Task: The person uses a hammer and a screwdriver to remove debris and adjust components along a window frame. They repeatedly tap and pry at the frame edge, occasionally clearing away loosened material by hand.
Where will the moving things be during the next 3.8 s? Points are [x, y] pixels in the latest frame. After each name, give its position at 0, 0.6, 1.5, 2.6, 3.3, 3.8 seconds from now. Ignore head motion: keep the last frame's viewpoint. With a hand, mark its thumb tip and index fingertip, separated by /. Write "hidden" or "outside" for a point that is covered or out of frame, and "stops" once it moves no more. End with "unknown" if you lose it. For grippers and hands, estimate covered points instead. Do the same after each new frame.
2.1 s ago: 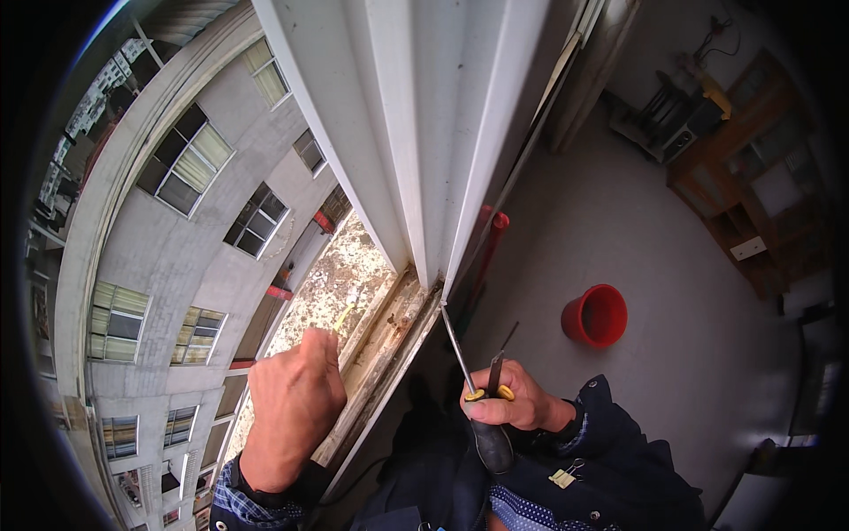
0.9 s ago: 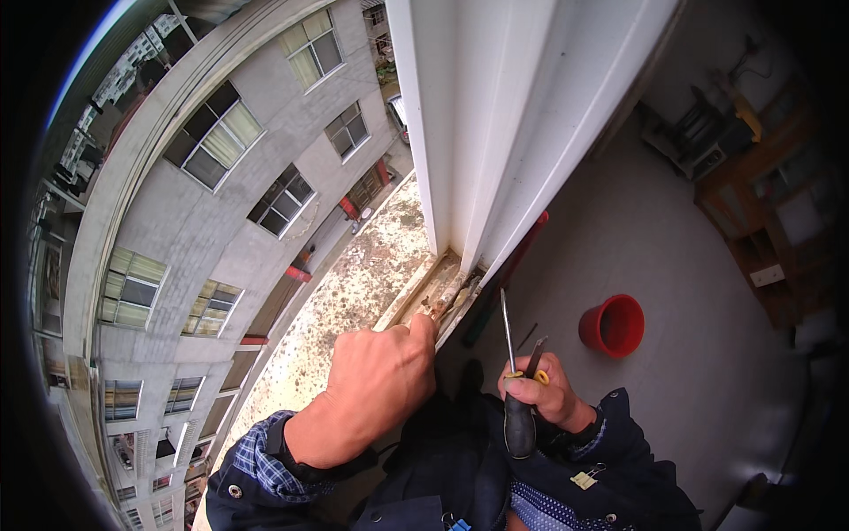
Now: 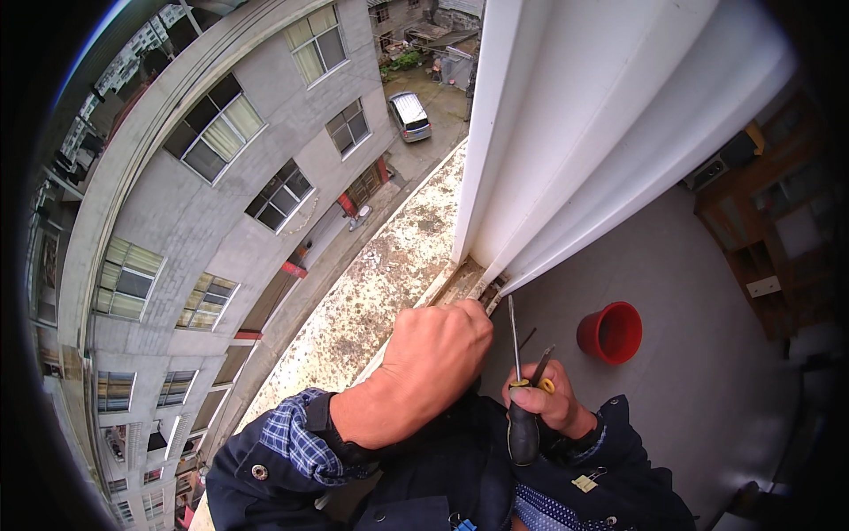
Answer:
black and yellow screwdriver bunched with a small metal tool: [523, 385] [567, 376] [637, 361] [565, 410] [558, 407] [557, 401]
left hand: [463, 334]/[453, 330] [521, 331]/[505, 323] [576, 328]/[568, 301] [508, 336]/[500, 324] [478, 333]/[481, 298] [471, 345]/[475, 306]
right hand: [514, 396]/[507, 403] [563, 389]/[552, 392] [618, 379]/[605, 357] [542, 432]/[545, 407] [535, 424]/[540, 408] [535, 420]/[539, 403]

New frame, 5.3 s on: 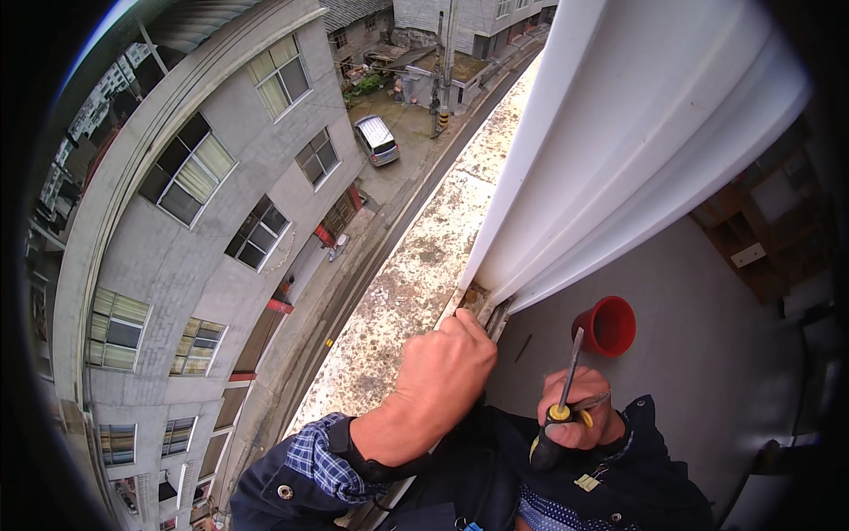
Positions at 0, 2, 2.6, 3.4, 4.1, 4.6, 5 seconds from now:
small thin brass-colored scoop: hidden hidden hidden hidden hidden [428, 319] [417, 301]
left hand: [460, 343]/[454, 327] [462, 359]/[467, 318] [459, 358]/[460, 335] [462, 339]/[470, 321] [469, 338]/[479, 320] [410, 341]/[415, 325] [400, 347]/[403, 321]

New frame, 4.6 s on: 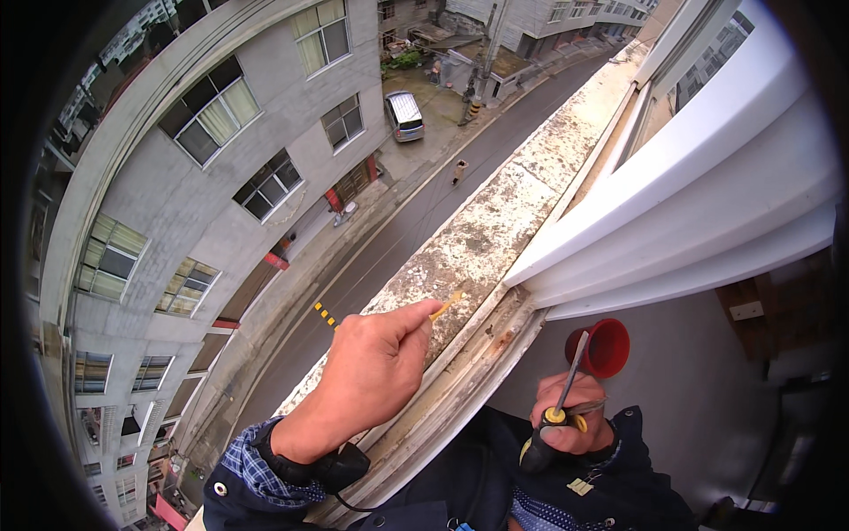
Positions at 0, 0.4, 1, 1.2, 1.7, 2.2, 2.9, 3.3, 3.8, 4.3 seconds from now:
small thin brass-colored scoop: [447, 305] [439, 284] hidden hidden hidden hidden [493, 308] [421, 289] [464, 292] [504, 294]
left hand: [425, 326]/[432, 309] [412, 329]/[420, 303] [462, 383]/[455, 369] [480, 361]/[477, 344] [488, 338]/[489, 319] [485, 341]/[493, 309] [449, 364]/[476, 314] [396, 338]/[403, 310] [481, 347]/[479, 323] [483, 330]/[484, 302]

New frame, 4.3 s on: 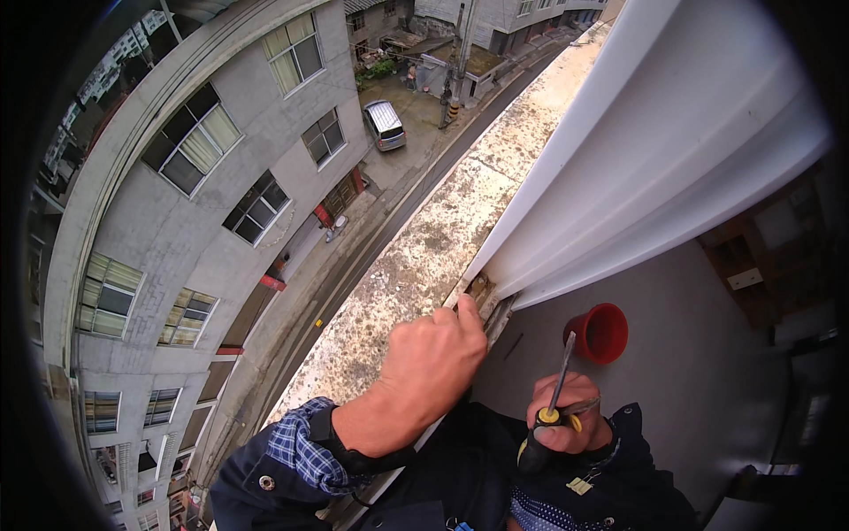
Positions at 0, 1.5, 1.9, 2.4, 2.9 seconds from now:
black and yellow screwdriver bunched with a small metal tool: [549, 416] [532, 424] [538, 417] [580, 380] [562, 374]
small thin brass-colored scoop: [474, 291] [440, 348] hidden hidden hidden
left hand: [456, 329]/[454, 301] [418, 395]/[421, 369] [475, 340]/[470, 324] [533, 337]/[523, 307] [542, 347]/[530, 317]
right hand: [535, 434]/[534, 422] [518, 441]/[517, 429] [524, 437]/[523, 423] [571, 405]/[574, 386] [556, 404]/[563, 386]

